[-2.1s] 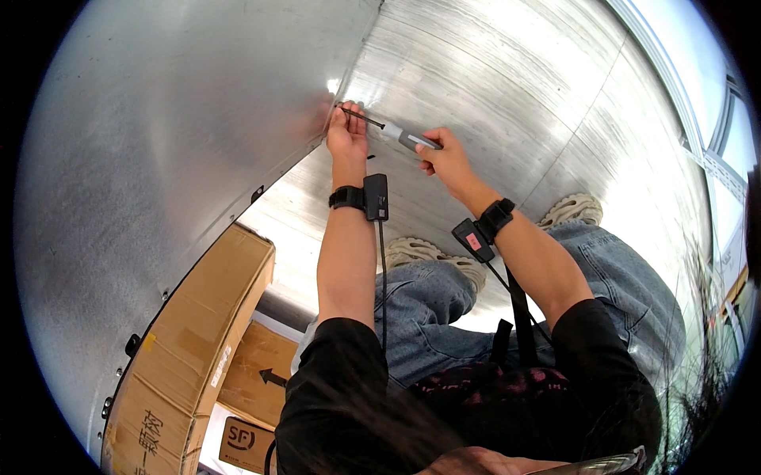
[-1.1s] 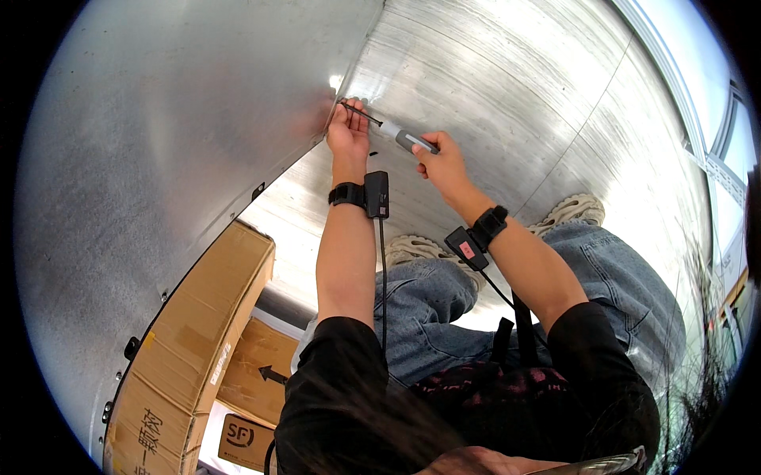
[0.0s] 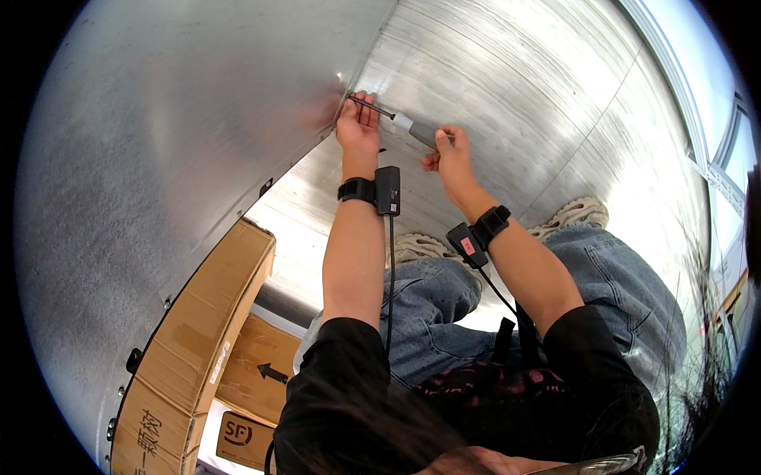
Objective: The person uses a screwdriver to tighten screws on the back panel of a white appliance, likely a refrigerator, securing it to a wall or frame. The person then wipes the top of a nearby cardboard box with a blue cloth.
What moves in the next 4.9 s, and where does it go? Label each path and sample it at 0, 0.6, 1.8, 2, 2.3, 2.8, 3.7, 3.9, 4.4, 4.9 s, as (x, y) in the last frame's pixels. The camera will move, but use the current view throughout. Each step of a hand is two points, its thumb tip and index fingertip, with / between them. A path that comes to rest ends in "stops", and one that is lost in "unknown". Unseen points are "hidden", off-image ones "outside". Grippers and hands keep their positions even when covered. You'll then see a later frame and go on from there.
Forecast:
right hand: (435, 136)/(438, 131) (436, 130)/(442, 130) (440, 123)/(438, 129) (433, 130)/(437, 138) (435, 129)/(434, 142) (439, 123)/(435, 137) (435, 127)/(435, 140) (435, 123)/(435, 141) (424, 134)/(429, 139) (446, 137)/(452, 142)

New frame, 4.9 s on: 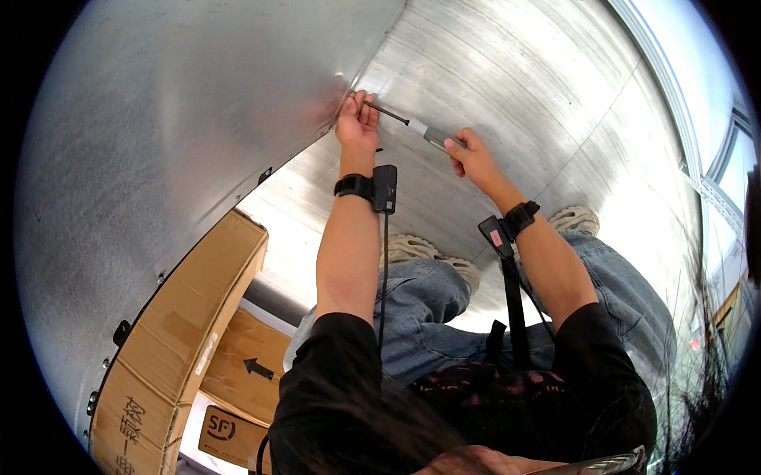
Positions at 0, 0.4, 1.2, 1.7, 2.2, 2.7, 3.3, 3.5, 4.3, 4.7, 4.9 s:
gray-handled screwdriver: (419, 127) (436, 99) (437, 75) (437, 73) (436, 73) (438, 67) (438, 67) (437, 68) (445, 75) (466, 88) (486, 87)
left hand: (346, 100)/(354, 94) (360, 89)/(370, 85) (377, 44)/(386, 41) (385, 44)/(389, 42) stops
right hand: (446, 140)/(451, 146) (462, 117)/(459, 124) (459, 97)/(460, 100) (459, 96)/(460, 100) (459, 94)/(462, 96) (461, 91)/(472, 86) (467, 79)/(469, 90) (472, 81)/(467, 94) (480, 89)/(471, 104) (492, 112)/(481, 124) (501, 115)/(491, 123)

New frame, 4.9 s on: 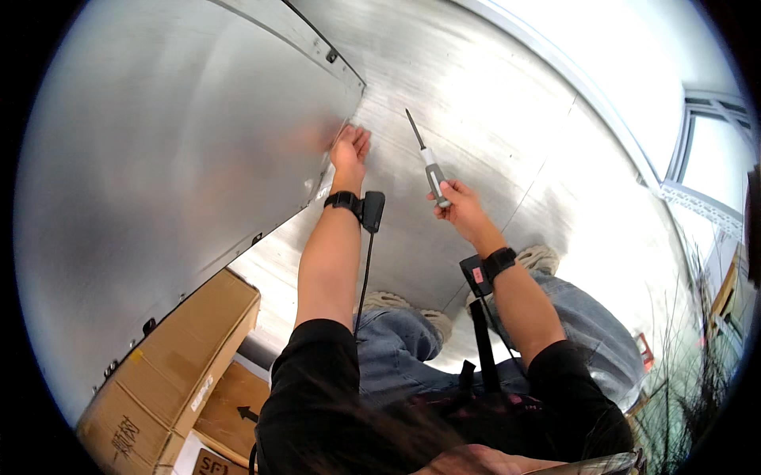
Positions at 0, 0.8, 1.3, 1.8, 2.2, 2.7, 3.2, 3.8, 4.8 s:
gray-handled screwdriver: (428, 158) (539, 52) hidden hidden hidden hidden hidden hidden hidden
left hand: (350, 128)/(352, 125) (331, 136)/(366, 98) unknown
right hand: (444, 180)/(439, 187) (592, 180)/(550, 134) unknown

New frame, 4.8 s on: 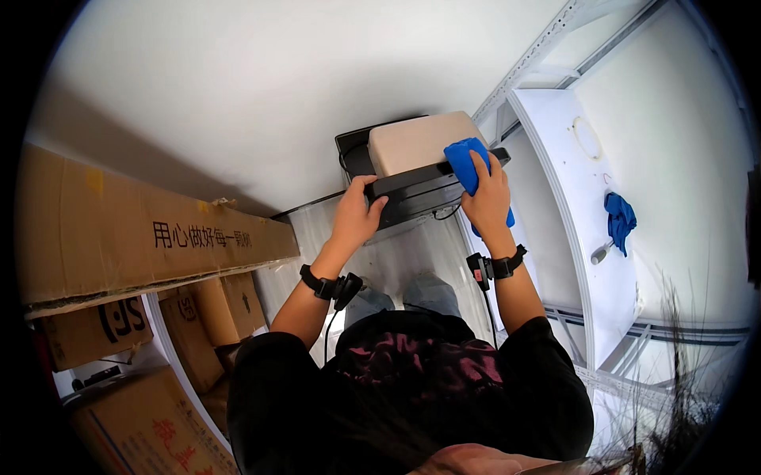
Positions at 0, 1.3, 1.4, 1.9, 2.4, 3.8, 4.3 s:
folded blue cloth: (478, 180) (420, 207) (467, 196) (517, 184) (491, 160) (425, 166) (413, 166)
left hand: (384, 198)/(373, 180) (381, 211)/(369, 196) (383, 212)/(372, 196) (369, 207)/(359, 196) (385, 210)/(373, 198) (392, 210)/(377, 197) (392, 209)/(377, 197)
right hand: (475, 190)/(475, 153) (414, 215)/(400, 191) (455, 204)/(446, 178) (506, 180)/(505, 153) (477, 163)/(488, 134) (411, 160)/(419, 137) (394, 170)/(399, 148)

